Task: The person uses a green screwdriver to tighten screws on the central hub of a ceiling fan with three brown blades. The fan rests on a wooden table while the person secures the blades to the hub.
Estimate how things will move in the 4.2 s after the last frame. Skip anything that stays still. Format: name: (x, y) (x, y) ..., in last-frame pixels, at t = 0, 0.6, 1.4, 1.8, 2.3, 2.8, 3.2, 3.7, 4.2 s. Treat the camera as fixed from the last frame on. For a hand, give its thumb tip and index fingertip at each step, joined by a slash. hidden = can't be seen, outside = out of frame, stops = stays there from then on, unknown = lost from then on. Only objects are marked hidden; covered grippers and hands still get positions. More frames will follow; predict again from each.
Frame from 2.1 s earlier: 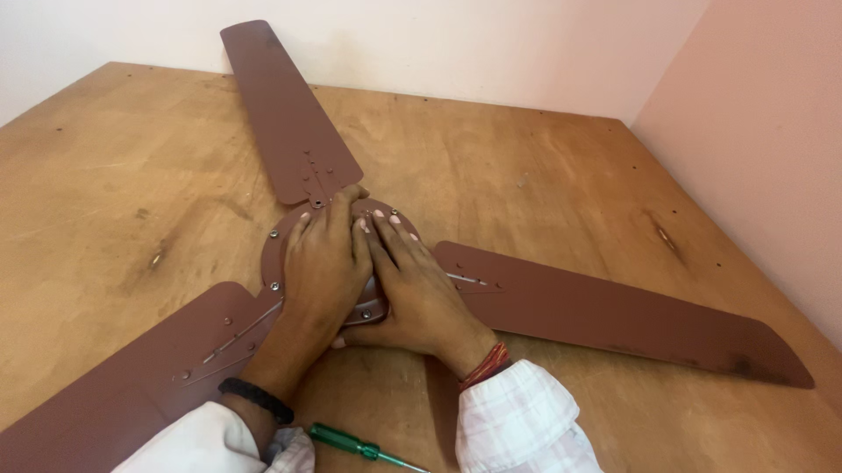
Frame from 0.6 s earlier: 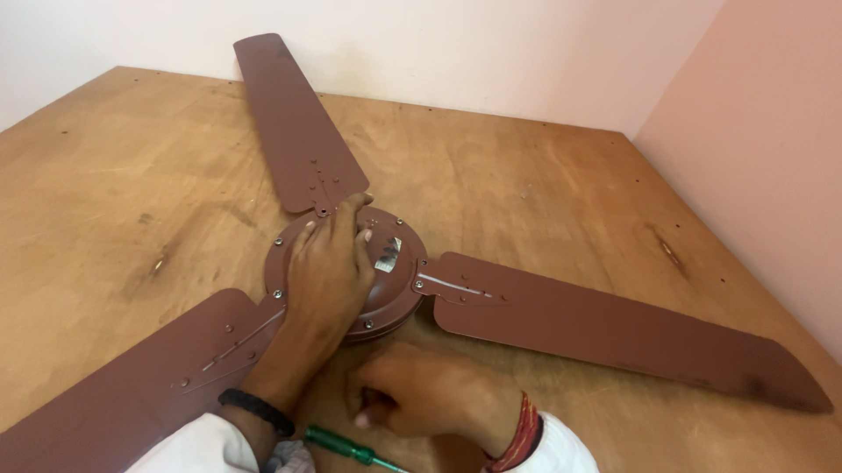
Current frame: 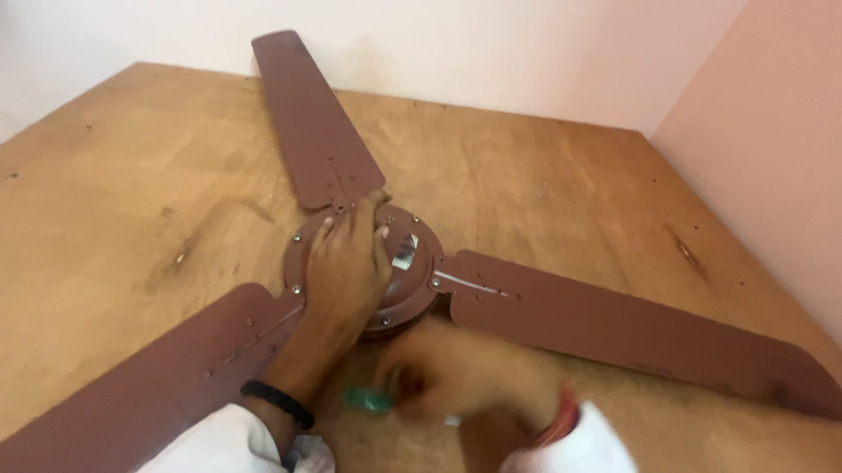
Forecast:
green-handled screwdriver: (388, 405) (450, 233) (448, 246) (459, 243) (451, 241) (449, 246) (446, 246) (443, 243) (441, 241)
left hand: (380, 229)/(381, 194) (377, 234)/(378, 212) (377, 233)/(380, 210) (379, 232)/(382, 210) (399, 239)/(401, 205) (425, 261)/(415, 249) (431, 273)/(424, 237) (434, 273)/(424, 247) (431, 274)/(421, 258)
right hand: (400, 413)/(385, 390) (445, 242)/(449, 212) (440, 257)/(446, 230) (433, 253)/(470, 201) (452, 239)/(452, 196) (445, 235)/(447, 199) (447, 237)/(439, 198) (445, 233)/(436, 198) (453, 226)/(440, 200)

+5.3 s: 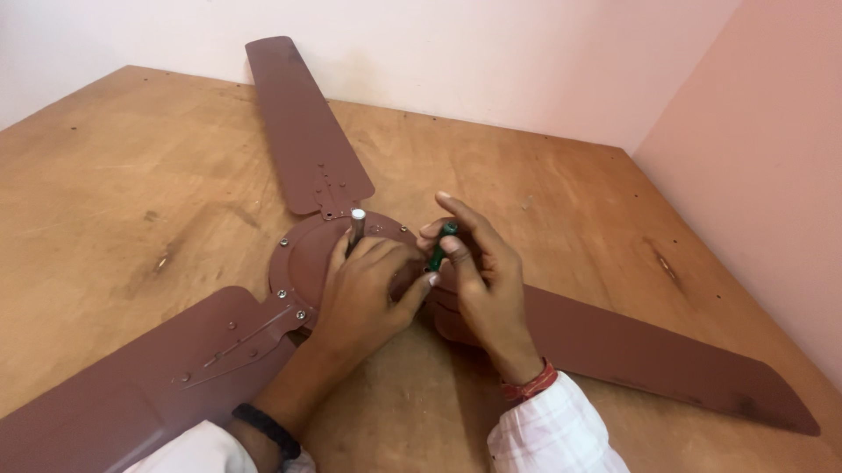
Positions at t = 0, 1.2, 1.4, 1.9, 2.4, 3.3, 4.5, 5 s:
right hand: (446, 240)/(438, 199) (441, 242)/(426, 214) (440, 240)/(435, 201) (432, 247)/(434, 214) (424, 245)/(423, 216) (424, 246)/(423, 215) (429, 247)/(422, 212) (437, 249)/(433, 201)

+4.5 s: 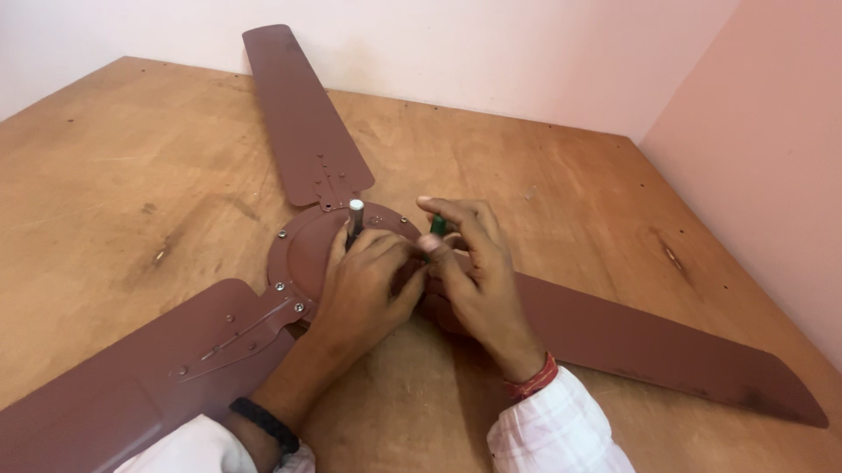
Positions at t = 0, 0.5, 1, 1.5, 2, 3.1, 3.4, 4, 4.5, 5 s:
right hand: (428, 238)/(422, 203) (436, 241)/(433, 191) (427, 242)/(424, 210) (432, 242)/(426, 206) (439, 238)/(435, 198) (432, 245)/(426, 204) (433, 242)/(428, 208) (441, 235)/(437, 190) (446, 239)/(439, 195) (438, 236)/(434, 207)

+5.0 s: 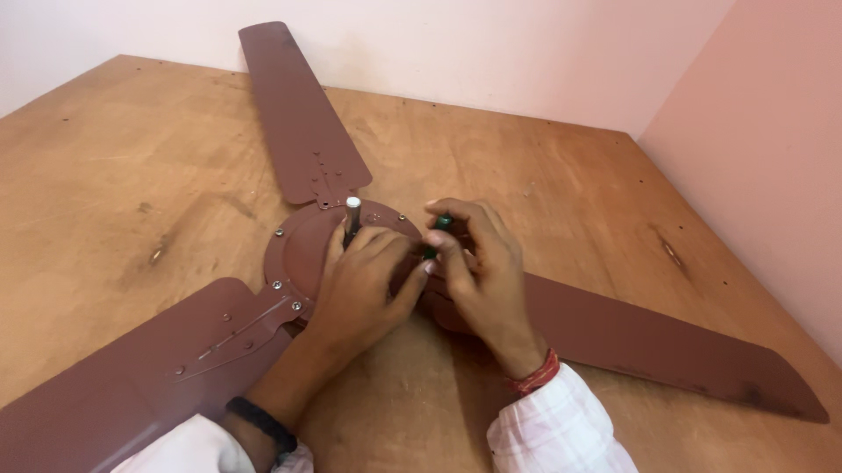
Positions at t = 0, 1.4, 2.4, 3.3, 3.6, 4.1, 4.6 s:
right hand: (435, 232)/(431, 203) (438, 231)/(424, 197) (432, 238)/(420, 205) (430, 239)/(418, 217) (425, 241)/(417, 223) (432, 235)/(417, 208) (435, 237)/(413, 218)

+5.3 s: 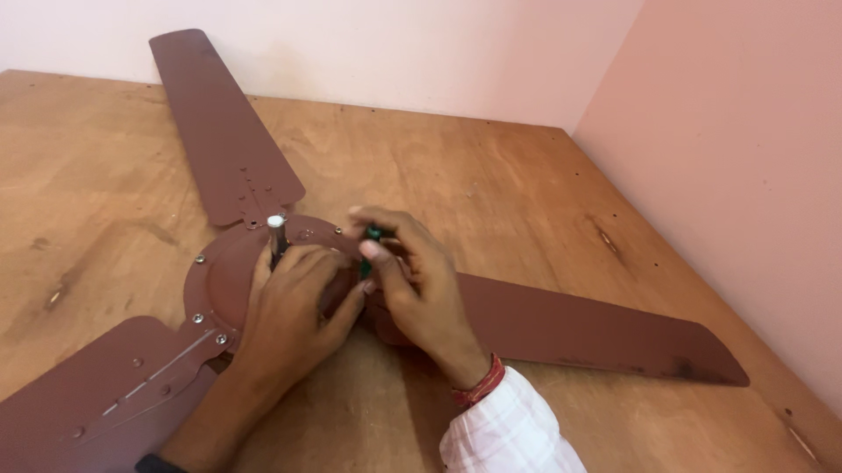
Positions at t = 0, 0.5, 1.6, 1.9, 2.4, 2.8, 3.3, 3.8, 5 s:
right hand: (368, 249)/(354, 219) (364, 257)/(349, 228) (368, 245)/(356, 229) (366, 252)/(356, 223) (349, 258)/(338, 228) (363, 253)/(346, 217) (358, 257)/(346, 224) (361, 245)/(348, 218) (365, 249)/(354, 218)

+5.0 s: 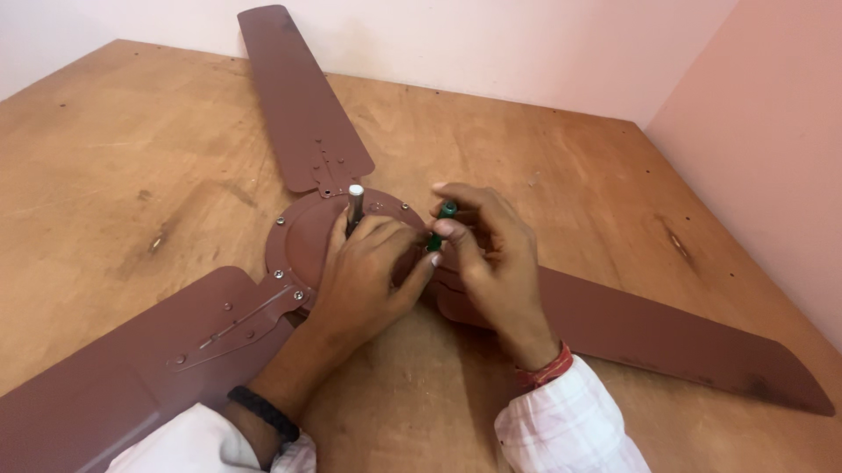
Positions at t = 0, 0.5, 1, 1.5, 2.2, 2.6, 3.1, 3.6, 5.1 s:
left hand: (432, 261)/(423, 241) (425, 263)/(419, 238) (426, 264)/(423, 231) (426, 265)/(422, 236) (429, 261)/(418, 233) (406, 253)/(417, 234) (399, 250)/(413, 232) stops
right hand: (443, 222)/(436, 190) (425, 233)/(422, 196) (440, 227)/(428, 188) (439, 225)/(434, 190) (449, 220)/(437, 187) (440, 219)/(438, 194) stops

